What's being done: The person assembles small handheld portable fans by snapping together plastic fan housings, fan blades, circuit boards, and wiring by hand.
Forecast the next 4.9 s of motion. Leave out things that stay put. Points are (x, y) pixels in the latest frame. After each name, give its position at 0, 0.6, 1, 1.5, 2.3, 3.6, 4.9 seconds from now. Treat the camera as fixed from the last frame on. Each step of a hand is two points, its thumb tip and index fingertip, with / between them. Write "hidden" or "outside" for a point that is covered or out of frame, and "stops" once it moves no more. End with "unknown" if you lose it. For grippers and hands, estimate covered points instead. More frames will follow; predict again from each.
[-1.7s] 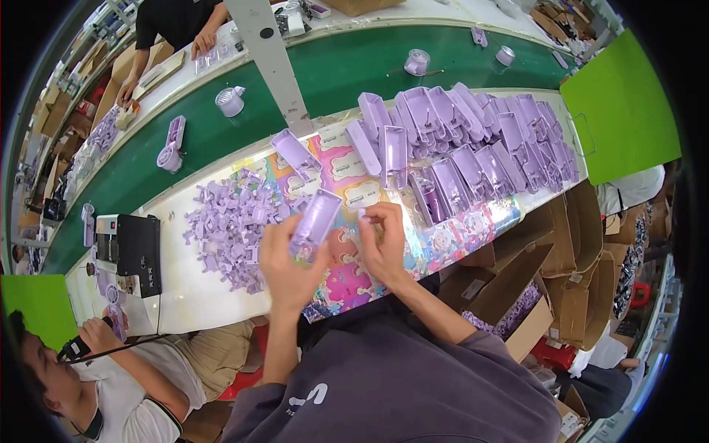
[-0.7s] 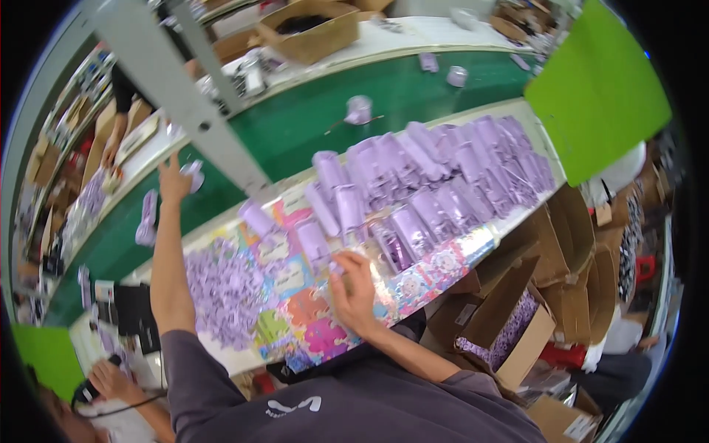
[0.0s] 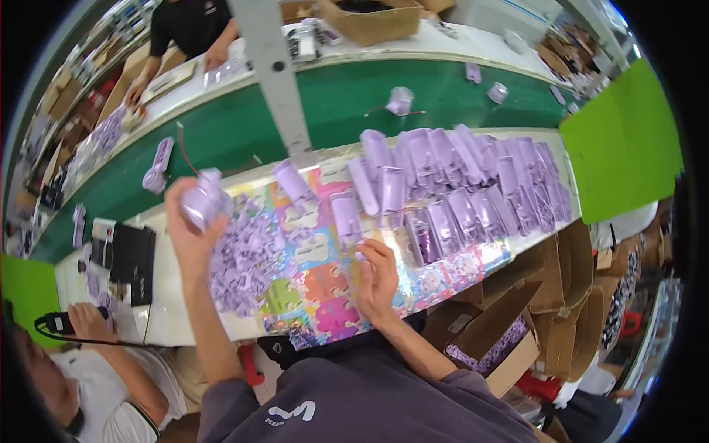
purple fan handle shell: (346, 217) (346, 217) (346, 217) (346, 217) (346, 217) (346, 217) (339, 275)
round purple fan head with wires: (204, 204) (294, 310) (312, 313) (314, 318) (311, 321) (375, 284) (390, 271)
small purple hinge piece: (360, 256) (310, 283) (314, 296) (321, 300) (322, 304) (384, 264) (365, 276)
left hand: (222, 213)/(195, 181) (304, 309)/(293, 282) (324, 317)/(311, 286) (325, 322)/(317, 291) (318, 316)/(314, 297) (343, 281)/(352, 250) (352, 283)/(352, 256)
right hand: (362, 262)/(361, 246) (329, 287)/(323, 262) (332, 298)/(320, 276) (336, 303)/(325, 280) (329, 313)/(323, 297) (352, 309)/(382, 266) (389, 282)/(378, 248)

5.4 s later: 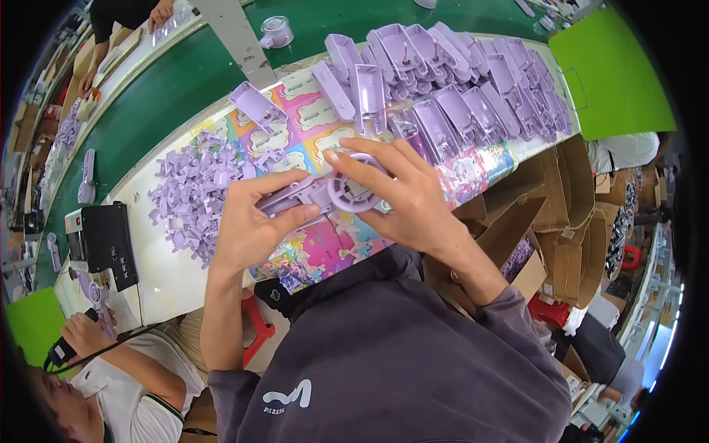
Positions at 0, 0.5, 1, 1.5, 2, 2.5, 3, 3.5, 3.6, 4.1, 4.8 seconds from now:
purple fan handle shell: (284, 200) (141, 140) (85, 162) stops
round purple fan head with wires: (356, 183) (141, 90) (84, 131) stops
small purple hinge piece: (317, 193) (138, 113) (110, 128) (84, 146) stops
round purple fan head with wires: (276, 32) (276, 32) (276, 32) (222, 80) (162, 160) (243, 197) (264, 203) (287, 218) (285, 220) (301, 233) (338, 199)
small purple hinge piece: hidden hidden hidden hidden (308, 140) (275, 177) (293, 171) (304, 181) (300, 185) (308, 201) (340, 176)
left hand: (311, 212)/(307, 177) (149, 120)/(149, 124) (163, 84)/(143, 82) (253, 54)/(249, 38) (182, 170)/(155, 140) (269, 219)/(232, 173) (283, 224)/(259, 179) (298, 230)/(284, 190) (298, 219)/(280, 182) (300, 211)/(296, 207) (295, 196)/(292, 171)
right hand: (358, 198)/(333, 149) (283, 210)/(268, 185) (287, 210)/(288, 198) (300, 188)/(295, 179) (315, 159)/(306, 145) (285, 187)/(285, 177) (295, 185)/(292, 165) (304, 186)/(301, 175) (303, 191)/(300, 175) (311, 213)/(305, 191) (310, 227)/(326, 170)

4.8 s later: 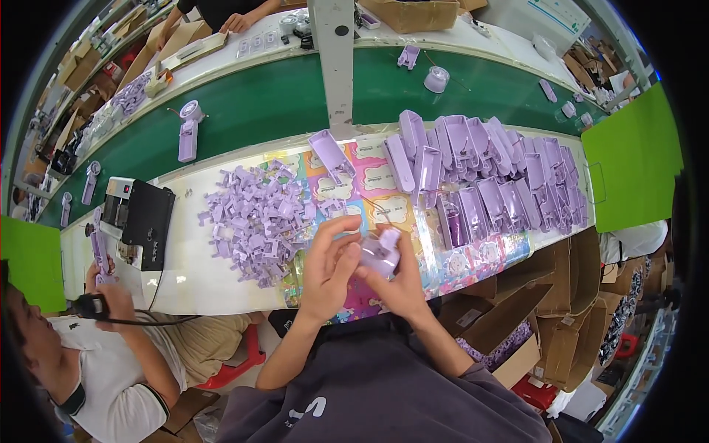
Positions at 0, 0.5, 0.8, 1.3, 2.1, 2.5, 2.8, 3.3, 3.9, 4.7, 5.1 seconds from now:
purple fan handle shell: (331, 156) (331, 156) (338, 162) (343, 226) (343, 234) (339, 231) (348, 231) (341, 234) (320, 235) (242, 126) (218, 122)
round purple fan head with wires: (379, 256) (392, 248) (394, 248) (420, 234) (407, 235) (405, 226) (399, 225) (397, 228) (379, 221) (236, 95) (215, 97)
small purple hinge piece: (389, 237) (401, 240) (400, 240) (391, 234) (375, 237) (371, 230) (367, 229) (362, 232) (346, 232) (239, 108) (216, 108)
left hand: (354, 245)/(355, 223) (319, 180)/(324, 166) (318, 167)/(346, 146) (339, 242)/(347, 201) (347, 255)/(353, 213) (357, 248)/(355, 219) (365, 238)/(360, 216) (357, 239)/(354, 215) (341, 240)/(339, 213) (238, 107)/(233, 109) (205, 164)/(199, 156)
right hand: (354, 273)/(377, 229) (371, 255)/(393, 224) (369, 258)/(395, 223) (390, 246)/(424, 206) (387, 246)/(397, 207) (386, 244)/(393, 200) (394, 239)/(394, 199) (393, 238)/(390, 198) (373, 236)/(380, 188) (349, 255)/(349, 227) (354, 252)/(354, 224)

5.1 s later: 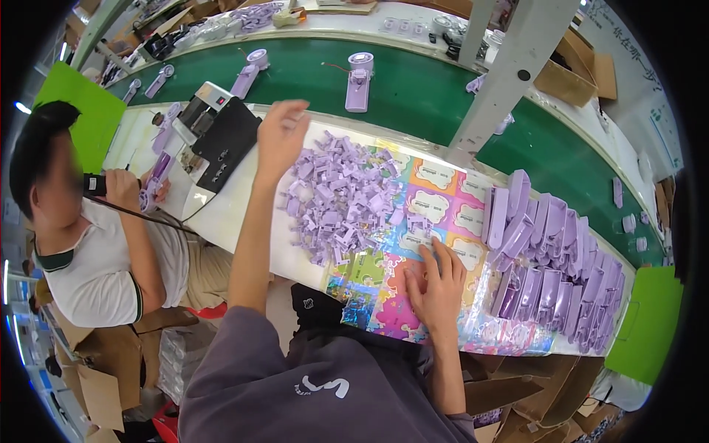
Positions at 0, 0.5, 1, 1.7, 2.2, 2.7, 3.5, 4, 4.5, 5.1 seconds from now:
purple fan handle shell: (476, 85) (476, 85) (476, 85) (476, 85) (476, 85) (476, 85) (448, 79) (435, 154) (423, 161) (423, 161)
round purple fan head with wires: (505, 123) (505, 123) (505, 123) (505, 123) (505, 123) (505, 123) (505, 123) (505, 123) (426, 93) (378, 161)
small purple hinge piece: (420, 226) (420, 226) (420, 235) (418, 237) (421, 235) (423, 232) (442, 228) (431, 237) (435, 237) (450, 246)
left hand: (309, 118)/(306, 107) (275, 146)/(273, 148) (273, 145)/(271, 148) (272, 146)/(270, 148) (271, 145)/(269, 149) (274, 138)/(273, 140) (418, 82)/(414, 56) (422, 159)/(415, 122) (427, 104)/(430, 83) (367, 165)/(355, 121)
right hand: (411, 272)/(425, 248) (405, 249)/(409, 221) (414, 249)/(414, 229) (410, 246)/(414, 234) (409, 246)/(413, 234) (414, 241)/(418, 232) (423, 233)/(427, 227) (428, 229)/(429, 225) (427, 231)/(428, 226) (428, 243)/(436, 224)

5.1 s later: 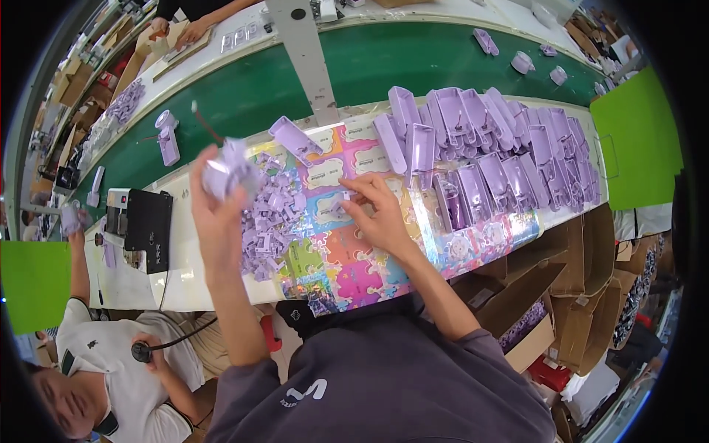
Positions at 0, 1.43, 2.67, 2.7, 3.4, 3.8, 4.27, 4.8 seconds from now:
purple fan handle shell: (295, 140) (295, 140) (297, 143) (299, 143) (327, 197) (332, 201) (324, 212) (300, 220)
round purple fan head with wires: (227, 174) (339, 274) (376, 228) (378, 226) (398, 201) (399, 208) (388, 210) (370, 216)
small purple hinge piece: (345, 200) (353, 247) (363, 203) (365, 203) (356, 195) (362, 203) (352, 209) (332, 218)
left hand: (235, 178)/(215, 147) (343, 270)/(337, 244) (283, 158)/(307, 131) (284, 157)/(308, 131) (333, 218)/(344, 175) (347, 227)/(354, 196) (340, 227)/(349, 201) (322, 234)/(331, 201)
right hand: (347, 205)/(343, 184) (354, 254)/(354, 236) (357, 244)/(380, 192) (359, 244)/(383, 191) (386, 218)/(388, 174) (393, 230)/(382, 182) (384, 233)/(365, 189) (367, 241)/(348, 194)

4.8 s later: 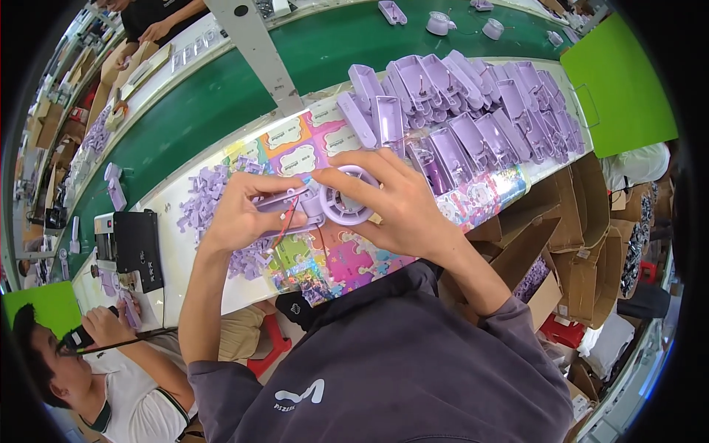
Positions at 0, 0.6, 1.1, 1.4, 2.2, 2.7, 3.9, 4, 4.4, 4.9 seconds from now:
purple fan handle shell: (280, 212) (211, 123) (204, 126) stops
round purple fan head with wires: (348, 195) (211, 89) (200, 96) stops
small purple hinge piece: (311, 204) (210, 103) (201, 110) stops
clear water bottle with red and white label: hidden hidden hidden hidden hidden hidden (290, 323) (308, 348) (278, 348) (180, 312)
red bottle cap: hidden hidden hidden hidden hidden hidden (297, 312) (301, 311) (321, 305) (363, 201)
left hand: (301, 219)/(304, 185) (211, 99)/(208, 113) (181, 128)/(174, 124) (164, 211)/(160, 207) (194, 251)/(187, 247) (194, 258)/(186, 254) (321, 334)/(308, 291) (321, 366)/(323, 322) (294, 370)/(295, 331) (305, 345)/(159, 380)
right hand: (346, 217)/(315, 172) (349, 228)/(347, 208) (372, 216)/(365, 201) (514, 31)/(515, 16) unknown

